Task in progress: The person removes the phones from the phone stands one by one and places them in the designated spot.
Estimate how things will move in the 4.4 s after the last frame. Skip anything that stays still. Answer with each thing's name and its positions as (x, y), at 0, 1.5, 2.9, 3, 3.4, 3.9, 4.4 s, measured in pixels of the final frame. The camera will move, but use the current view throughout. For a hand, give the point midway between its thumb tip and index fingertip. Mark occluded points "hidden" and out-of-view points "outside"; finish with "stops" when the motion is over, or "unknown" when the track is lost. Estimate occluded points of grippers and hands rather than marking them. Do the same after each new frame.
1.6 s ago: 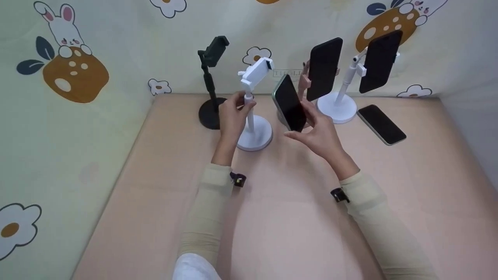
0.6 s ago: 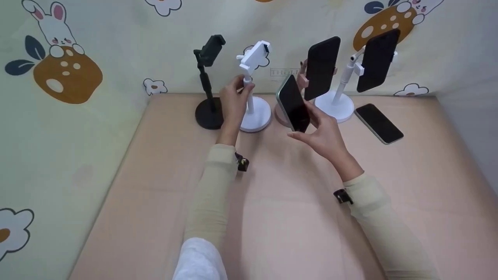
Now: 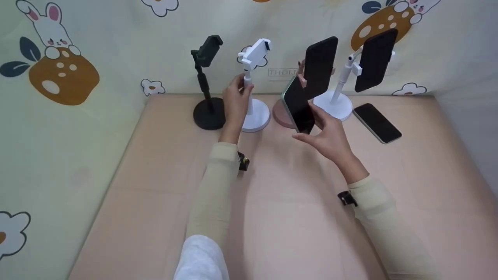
phone with light green edges: (298, 105) (317, 114) (337, 130) (339, 132) (348, 135) (357, 137) (361, 139)
left hand: (247, 81) (241, 98) (238, 118) (238, 118) (237, 120) stops
right hand: (297, 121) (316, 129) (340, 145) (343, 146) (353, 149) (360, 154) (367, 155)

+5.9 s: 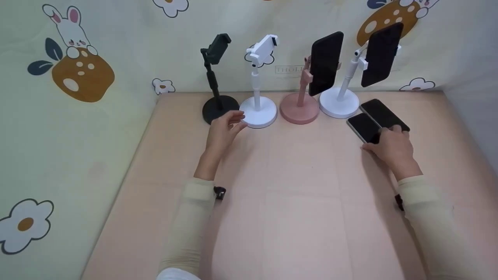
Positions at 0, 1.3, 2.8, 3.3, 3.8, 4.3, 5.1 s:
left hand: (243, 121) (248, 128) (253, 127) (252, 126) (251, 127) (250, 126) (247, 127)
right hand: (370, 144) (339, 139) (319, 129) (315, 121) (310, 110) (301, 101) (297, 92)

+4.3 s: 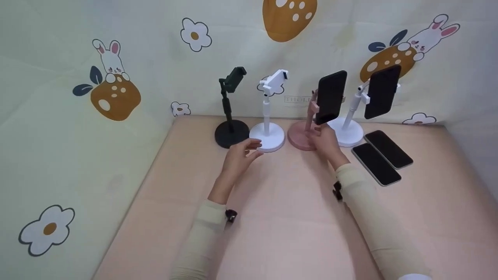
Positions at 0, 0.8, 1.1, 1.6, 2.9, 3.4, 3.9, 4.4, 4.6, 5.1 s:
pink phone stand: (310, 118) (310, 119) (311, 125) (300, 142) (287, 156) stops
black phone: (331, 97) (333, 101) (346, 111) (338, 122) (322, 130) stops
left hand: (259, 149) (256, 150) (260, 151) (273, 150) (288, 147) stops
right hand: (308, 129) (305, 120) (302, 127) (290, 149) (280, 160) (281, 160) (281, 162) (300, 167) (304, 166) (313, 165)

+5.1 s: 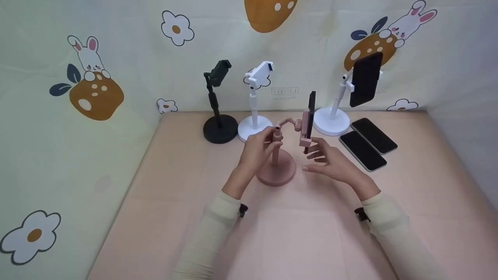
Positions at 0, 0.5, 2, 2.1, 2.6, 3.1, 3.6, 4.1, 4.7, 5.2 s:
left hand: (278, 139) (278, 139) (302, 144) (303, 144) (301, 141) (304, 143) (301, 144) (301, 144) (298, 143) (279, 135)
right hand: (302, 155) (306, 144) (304, 136) (304, 136) (303, 135) (303, 136) (304, 137) (308, 141) (310, 143) (313, 146)

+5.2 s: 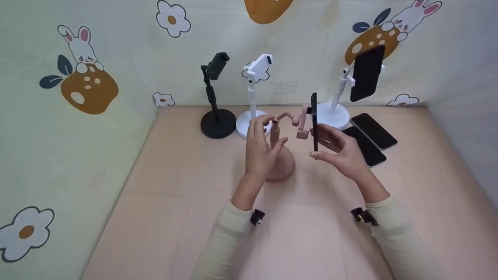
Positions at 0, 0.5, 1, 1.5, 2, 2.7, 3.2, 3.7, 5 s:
black phone: (315, 124) (317, 126) (326, 128) (337, 130) (349, 132) (375, 132) (384, 132) (397, 134) (411, 156)
right hand: (312, 142) (313, 143) (321, 145) (331, 145) (345, 148) (371, 147) (382, 149) (395, 150) (417, 171)

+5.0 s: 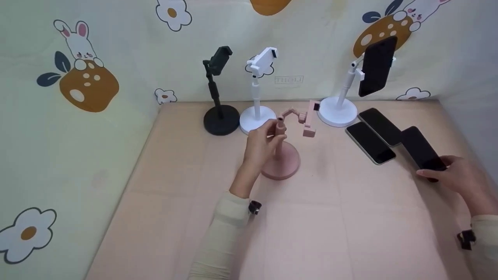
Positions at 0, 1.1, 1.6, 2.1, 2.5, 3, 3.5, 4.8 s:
pink phone stand: (280, 141) (280, 141) (280, 141) (280, 141) (280, 141) (281, 140) (289, 130) (301, 104)
black phone: (423, 152) (419, 161) stops
left hand: (282, 132) (282, 132) (282, 132) (282, 132) (281, 133) (283, 130) (292, 120) (301, 93)
right hand: (428, 168) (428, 183) (429, 183) (428, 176) (423, 171) (422, 172) (420, 173) (414, 173)

